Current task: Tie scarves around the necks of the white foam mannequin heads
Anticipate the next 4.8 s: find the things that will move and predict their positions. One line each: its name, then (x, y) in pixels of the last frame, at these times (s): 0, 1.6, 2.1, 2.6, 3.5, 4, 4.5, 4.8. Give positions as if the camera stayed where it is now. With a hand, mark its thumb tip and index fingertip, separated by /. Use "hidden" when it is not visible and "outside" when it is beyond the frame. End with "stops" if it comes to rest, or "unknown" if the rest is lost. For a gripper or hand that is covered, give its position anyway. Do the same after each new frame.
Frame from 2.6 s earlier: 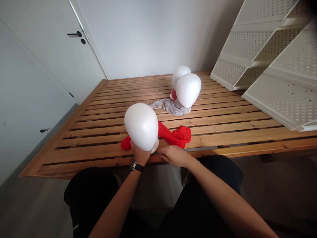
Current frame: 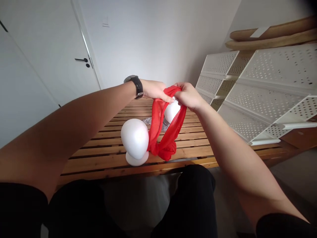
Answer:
red sheer scarf: (159, 122) (173, 97) (170, 93) (149, 115) (156, 161) (156, 166) (146, 168) (145, 168)
right hand: (169, 94)/(171, 94) outside/(157, 26) (178, 98)/(180, 107) (171, 115)/(173, 120) (141, 158)/(145, 154) (139, 171)/(146, 160) (157, 162)/(154, 160) (159, 162)/(157, 159)

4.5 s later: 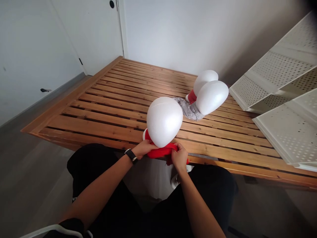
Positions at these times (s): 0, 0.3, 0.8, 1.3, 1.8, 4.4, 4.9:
white foam mannequin head: (164, 122) (164, 122) (164, 122) (164, 122) (164, 122) (157, 129) (159, 128)
red sheer scarf: (161, 151) (161, 151) (158, 149) (143, 144) (137, 140) (118, 152) (159, 177)
left hand: (161, 148)/(161, 146) (133, 141)/(137, 137) (139, 136)/(136, 136) (129, 138)/(133, 136) (124, 130)/(118, 132) (103, 152)/(104, 158) (163, 223)/(160, 224)
right hand: (175, 150)/(171, 146) (177, 150)/(174, 146) (175, 148)/(173, 144) (173, 149)/(172, 144) (171, 148)/(169, 144) (148, 150)/(153, 134) (149, 146)/(154, 133)

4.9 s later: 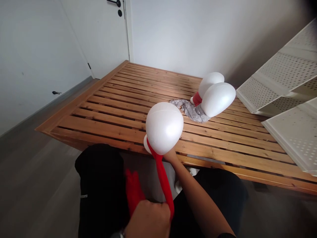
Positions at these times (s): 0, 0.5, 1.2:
white foam mannequin head: (164, 129) (233, 121) (223, 123)
red sheer scarf: (163, 178) (166, 147) (190, 125)
left hand: (168, 225)/(165, 227) (136, 150)/(138, 153) (177, 119)/(179, 108)
right hand: (153, 147)/(158, 134) (206, 141)/(208, 133) (206, 137)/(206, 129)

